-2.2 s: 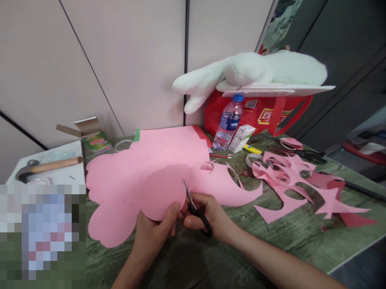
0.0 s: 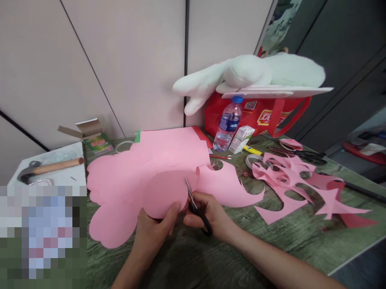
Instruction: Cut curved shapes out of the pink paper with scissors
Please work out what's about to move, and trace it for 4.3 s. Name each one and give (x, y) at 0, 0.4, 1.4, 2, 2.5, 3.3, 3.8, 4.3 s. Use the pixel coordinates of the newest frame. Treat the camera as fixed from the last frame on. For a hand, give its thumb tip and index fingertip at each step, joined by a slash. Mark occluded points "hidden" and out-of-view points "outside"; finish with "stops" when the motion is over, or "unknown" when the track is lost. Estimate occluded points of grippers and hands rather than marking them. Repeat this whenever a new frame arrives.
pink paper sheet with cutouts: (217, 185) (219, 185) (219, 185) (221, 184) (222, 185) (226, 187) (228, 186) (228, 185)
left hand: (179, 202)/(168, 234) (177, 201)/(168, 234) (173, 200)/(164, 233) (177, 204)/(170, 237) (176, 202)/(168, 236) (172, 199)/(167, 234) (172, 197)/(167, 233) (174, 201)/(163, 235)

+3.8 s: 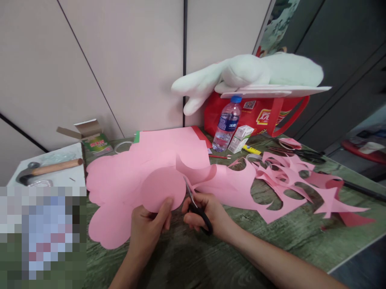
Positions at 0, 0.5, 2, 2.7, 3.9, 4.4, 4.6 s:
black-handled scissors: (195, 206) (196, 206) (221, 163) (219, 159) (200, 147) (197, 233) (188, 232)
pink paper sheet with cutouts: (227, 186) (227, 185) (211, 177) (209, 177) (180, 179) (158, 176) (150, 176)
pink paper circle: (163, 189) (166, 191) (167, 197) (171, 201) stops
left hand: (171, 198)/(166, 233) (173, 202)/(162, 236) (154, 190)/(160, 192) (170, 194)/(168, 184) (179, 207)/(175, 199) (153, 187)/(151, 184) (147, 186)/(146, 180)
right hand: (178, 222)/(185, 213) (179, 222)/(186, 208) (216, 167)/(217, 160) (220, 165)/(220, 164) (200, 165)/(202, 158) (185, 270)/(186, 239) (173, 262)/(177, 235)

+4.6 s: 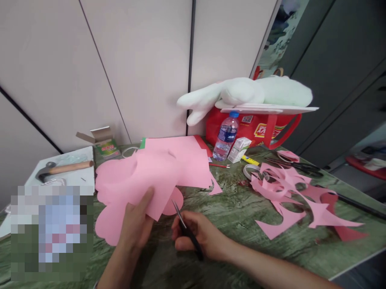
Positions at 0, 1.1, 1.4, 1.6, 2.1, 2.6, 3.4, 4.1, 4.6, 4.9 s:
black-handled scissors: (186, 230) (190, 219) (189, 218) (189, 217) (191, 217) stops
pink paper sheet with cutouts: (156, 178) (163, 189) (162, 190) (162, 190) (163, 192) (163, 192) (164, 191) (164, 192) (165, 190) (167, 189)
left hand: (152, 188)/(151, 182) (170, 199)/(161, 189) (170, 199)/(162, 192) (170, 200)/(163, 194) (173, 204)/(167, 200) (173, 204)/(169, 210) (178, 202)/(174, 214) (177, 202)/(172, 214) (176, 201)/(171, 207) (174, 199)/(167, 205)
right hand: (172, 252)/(176, 233) (180, 230)/(178, 215) (178, 227)/(180, 219) (177, 227)/(179, 219) (180, 226)/(177, 213) (180, 224)/(179, 216) (180, 230)/(179, 212) (180, 228)/(182, 216) (179, 230)/(181, 217) (177, 231)/(183, 218)

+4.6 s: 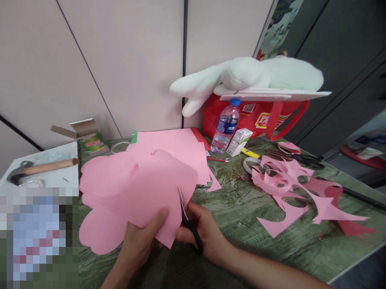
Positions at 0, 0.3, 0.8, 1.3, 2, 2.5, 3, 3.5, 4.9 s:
pink paper sheet with cutouts: (156, 193) (158, 192) (159, 192) (159, 192) (159, 193) (161, 195) (163, 195) stops
left hand: (168, 206)/(164, 212) (166, 204)/(159, 209) (169, 206)/(163, 208) (167, 207)/(160, 206) (165, 206)/(158, 200) (165, 209)/(160, 202) (166, 211)/(162, 205) (165, 211)/(161, 204) (161, 216)/(158, 201)
right hand: (172, 242)/(175, 222) (170, 243)/(177, 224) (174, 247)/(173, 207) (174, 241)/(174, 218) (173, 239)/(174, 224) (172, 241)/(176, 225) (172, 245)/(177, 228) (170, 243)/(180, 233) (168, 251)/(178, 225)

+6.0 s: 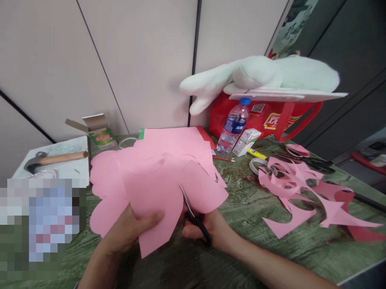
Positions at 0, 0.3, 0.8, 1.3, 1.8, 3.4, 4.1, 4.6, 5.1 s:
black-handled scissors: (193, 217) (195, 214) (201, 209) (191, 213) (189, 214) (200, 206) stops
pink paper sheet with cutouts: (170, 189) (174, 186) (201, 179) (181, 180) (179, 181) (180, 178) stops
left hand: (165, 210)/(164, 199) (162, 214)/(165, 202) (183, 202)/(188, 209) (172, 191)/(179, 197) (172, 189)/(169, 185) (172, 200)/(169, 200) (171, 201)/(169, 200) unknown
right hand: (178, 234)/(188, 223) (179, 226)/(186, 217) (182, 212)/(189, 212) (189, 202)/(178, 218) (189, 206)/(174, 216) (186, 218)/(188, 208) (187, 214)/(191, 211) stops

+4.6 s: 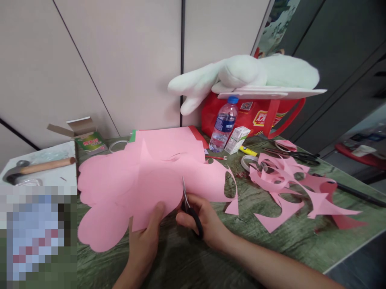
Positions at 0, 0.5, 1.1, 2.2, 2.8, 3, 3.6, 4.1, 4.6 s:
right hand: (175, 220)/(180, 213) (174, 219)/(180, 216) (173, 216)/(179, 217) (172, 221)/(176, 222) (172, 225)/(180, 217) (173, 229)/(181, 218) (172, 222)/(179, 217) (173, 225)/(181, 217) (173, 222)/(179, 219)

